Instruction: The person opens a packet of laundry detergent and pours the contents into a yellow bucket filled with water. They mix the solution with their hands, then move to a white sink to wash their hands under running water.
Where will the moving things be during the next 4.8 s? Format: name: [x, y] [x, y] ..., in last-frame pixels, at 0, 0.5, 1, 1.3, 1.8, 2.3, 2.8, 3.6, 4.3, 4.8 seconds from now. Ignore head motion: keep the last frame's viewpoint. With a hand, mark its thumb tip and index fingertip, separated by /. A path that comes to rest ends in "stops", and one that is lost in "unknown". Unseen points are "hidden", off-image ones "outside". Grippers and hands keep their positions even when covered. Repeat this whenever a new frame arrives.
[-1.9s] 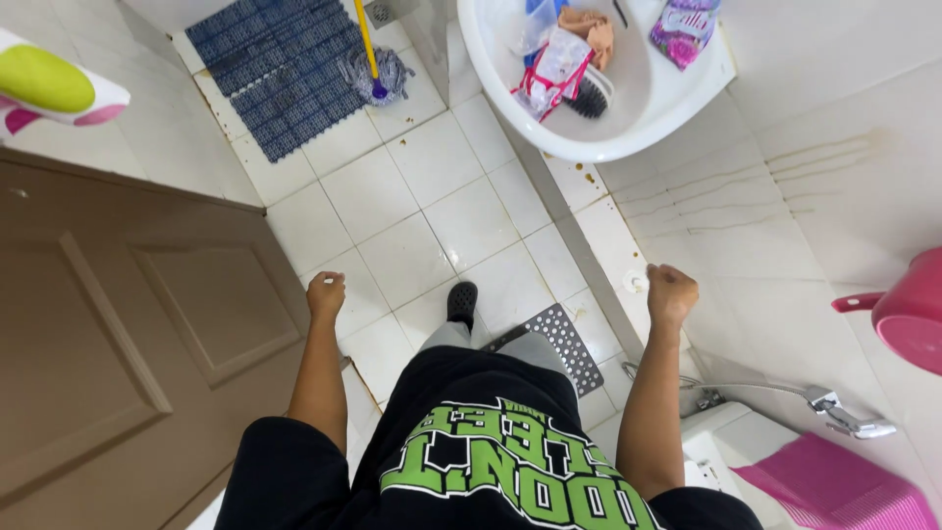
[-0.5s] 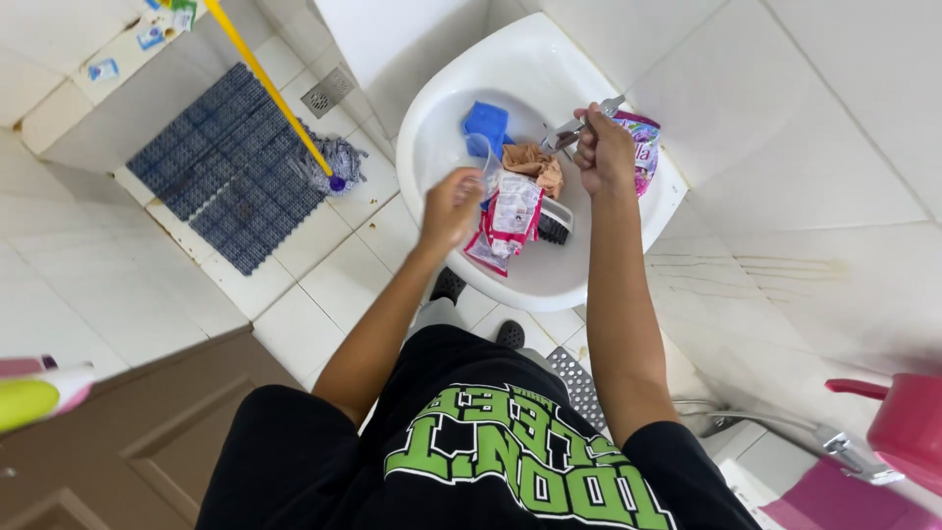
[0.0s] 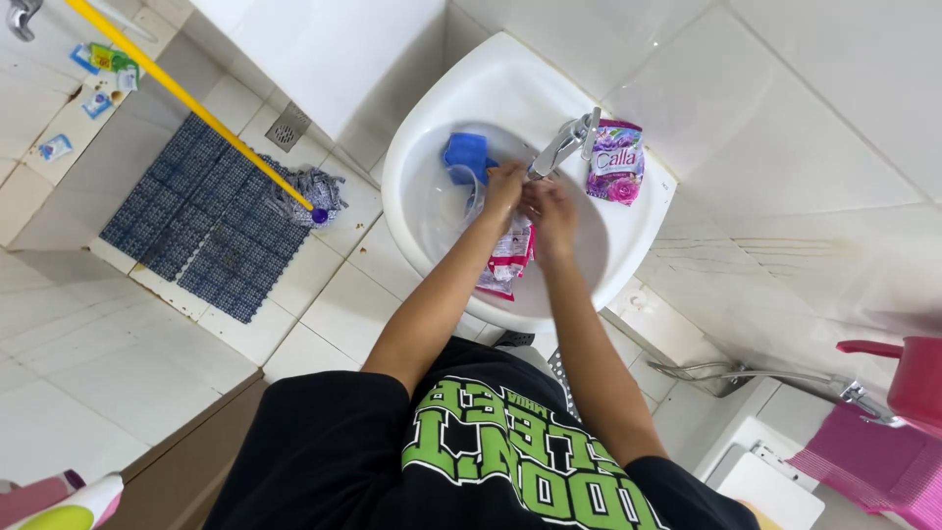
left hand: [522, 166]/[533, 166] [519, 137]/[527, 163] [519, 142]/[537, 165] [521, 151]/[544, 174] [529, 158]/[529, 166] [503, 147]/[531, 165] [502, 147]/[538, 161] [509, 146]/[547, 163] [516, 163]/[543, 172] [518, 157]/[550, 172]
right hand: [542, 184]/[532, 185] [506, 180]/[507, 160] [506, 170]/[518, 160] [503, 172]/[503, 169] [523, 190]/[523, 181] [494, 181]/[502, 168] [486, 193]/[503, 166] [493, 179]/[505, 169] [513, 183]/[523, 170] [519, 169]/[520, 165]

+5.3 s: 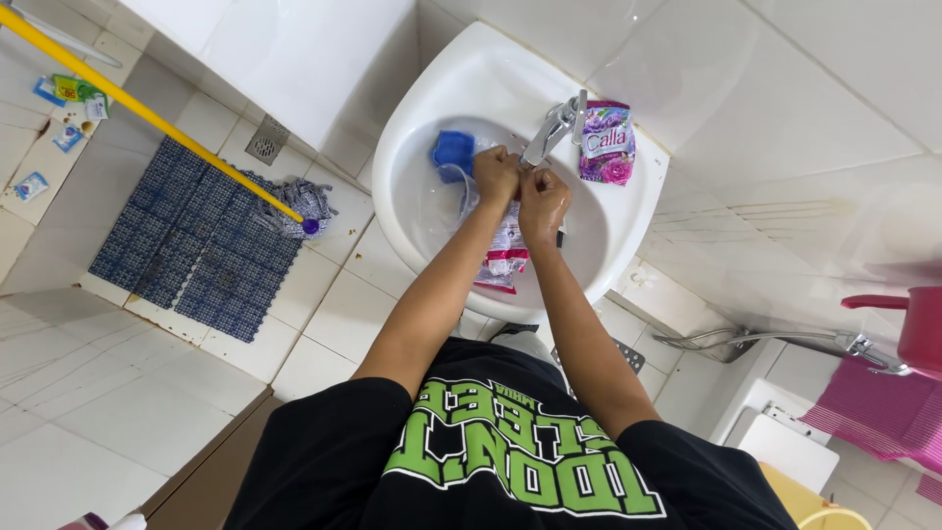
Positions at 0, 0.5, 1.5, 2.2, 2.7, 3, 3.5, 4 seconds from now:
peach-colored cloth: [520, 177] [529, 186] [513, 177] [516, 166] [521, 175] [515, 170] [521, 174] [535, 205]
left hand: [512, 156]/[510, 169] [521, 175]/[514, 161] [513, 158]/[507, 155] [513, 152]/[509, 163] [504, 144]/[512, 165] [500, 148]/[510, 157] [512, 150]/[508, 147] [523, 142]/[520, 149]
right hand: [527, 169]/[529, 184] [526, 181]/[530, 177] [511, 173]/[515, 156] [519, 141]/[523, 155] [530, 166]/[527, 168] [512, 164]/[520, 152] [527, 163]/[530, 152] [531, 173]/[532, 174]

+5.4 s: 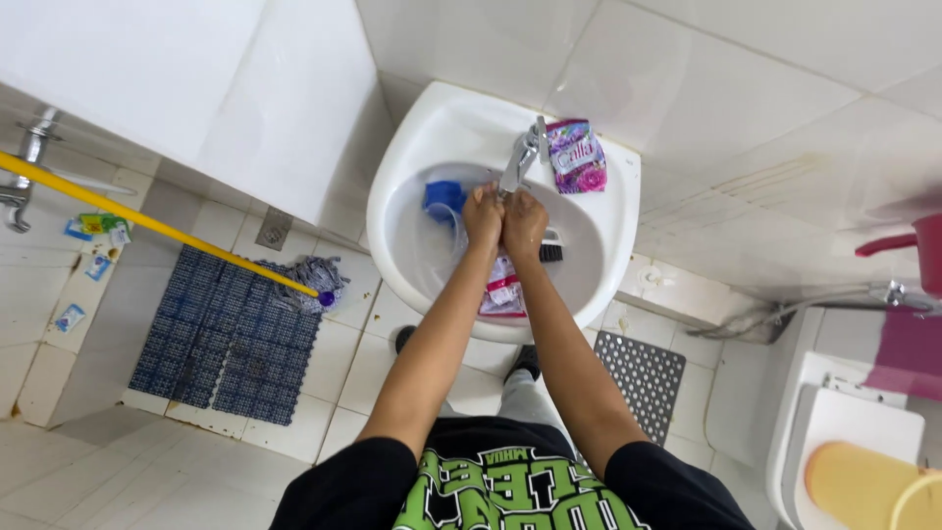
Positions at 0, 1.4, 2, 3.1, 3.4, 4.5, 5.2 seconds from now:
peach-colored cloth: [502, 206] [512, 214] [494, 197] [489, 208] [509, 226] [506, 226] [497, 210]
left hand: [487, 185]/[491, 188] [489, 176]/[507, 189] [485, 189]/[477, 182] [482, 193]/[482, 193] [488, 185]/[498, 201] [492, 194]/[497, 199] [491, 205]/[488, 210]
right hand: [505, 193]/[505, 199] [505, 196]/[509, 188] [495, 192]/[495, 196] [492, 203]/[487, 199] [532, 210]/[518, 217] [517, 195]/[512, 208] [501, 189]/[495, 197]

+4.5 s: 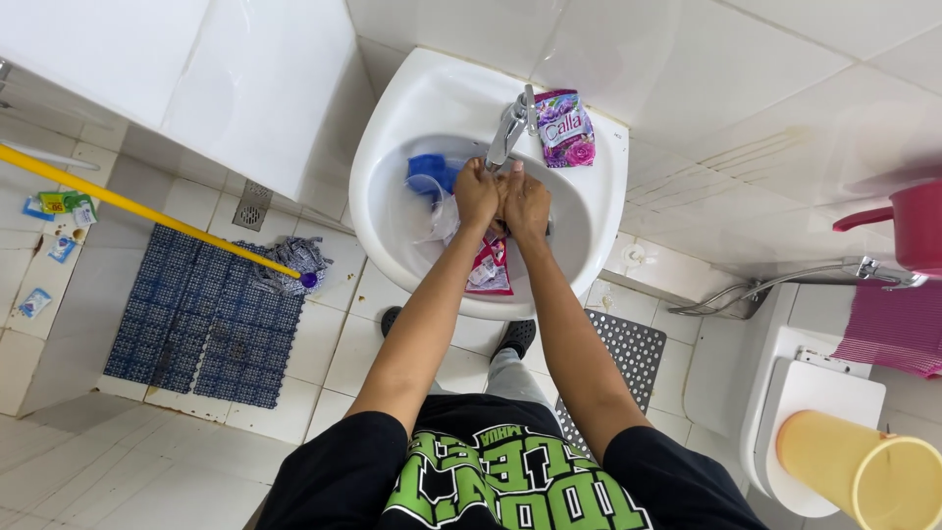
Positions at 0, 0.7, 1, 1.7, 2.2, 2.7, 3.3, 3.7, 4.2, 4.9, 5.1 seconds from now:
peach-colored cloth: [500, 196] [491, 179] [490, 181] [481, 173] [478, 178] [475, 183] [469, 193] [460, 200] [454, 208] [458, 199] [448, 196]
left hand: [485, 162]/[490, 168] [485, 172]/[482, 178] [480, 167]/[482, 172] [479, 169]/[468, 157] [496, 167]/[482, 157] [495, 204]/[467, 179] [494, 200]/[482, 194] [488, 186]/[501, 183] [477, 186]/[493, 189] [493, 196]/[504, 194] [479, 177]/[501, 169]
right hand: [512, 163]/[506, 177] [495, 158]/[488, 166] [497, 167]/[494, 168] [481, 153]/[463, 152] [484, 159]/[496, 161] [473, 136]/[463, 151] [429, 178]/[433, 190] [418, 187]/[429, 203] [422, 191]/[432, 210] [426, 171]/[428, 190] [426, 177]/[423, 190]

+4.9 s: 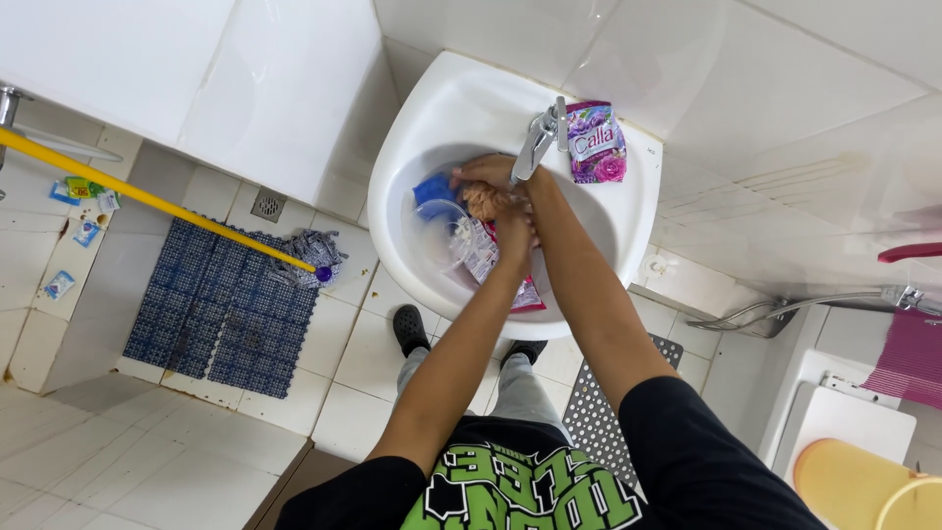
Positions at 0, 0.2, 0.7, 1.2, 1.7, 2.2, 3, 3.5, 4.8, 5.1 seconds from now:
peach-colored cloth: [483, 200] [473, 196] [479, 206] [501, 197] [529, 224] [531, 223] [518, 214] [528, 219] hidden hidden
left hand: [519, 199]/[530, 198] [505, 179]/[528, 172] [513, 193]/[523, 193] [510, 188]/[504, 182] [526, 194]/[524, 191] [531, 178]/[523, 184] [510, 182]/[520, 175] [511, 184]/[524, 190] [582, 194]/[583, 163] [568, 193]/[569, 148]
right hand: [453, 172]/[454, 190] [453, 178]/[449, 190] [450, 184]/[448, 183] [527, 188]/[526, 191] [512, 168]/[493, 168] [526, 173]/[494, 183] [525, 186]/[527, 180] [548, 135]/[539, 171] [589, 183]/[553, 182] [572, 179]/[545, 175]

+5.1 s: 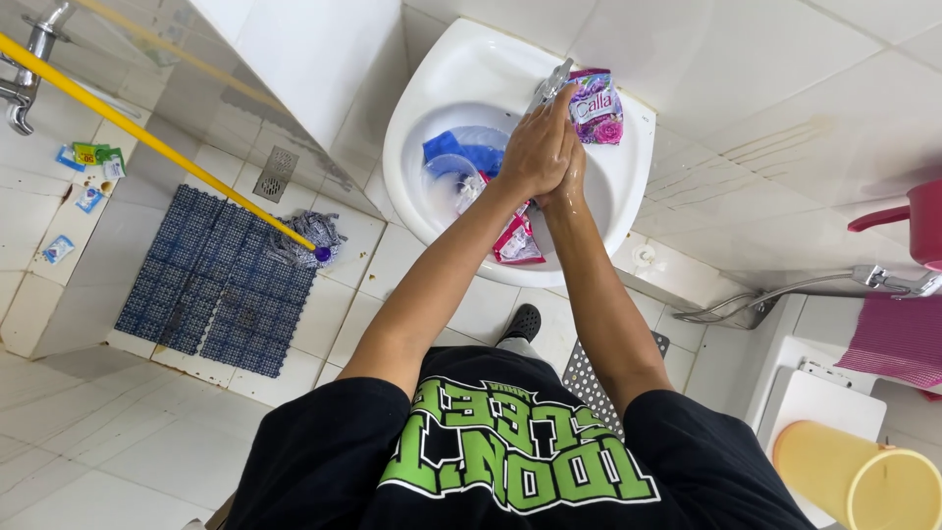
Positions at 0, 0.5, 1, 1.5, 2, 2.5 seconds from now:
left hand: [568, 126]/[570, 82] [553, 115]/[556, 76] [567, 129]/[562, 100] [550, 121]/[551, 125] [492, 130]/[508, 132] [501, 146]/[494, 169]
right hand: [571, 120]/[546, 117] [559, 120]/[537, 117] [588, 116]/[548, 116] [558, 115]/[537, 119] [517, 115]/[525, 93] [529, 195]/[535, 203]

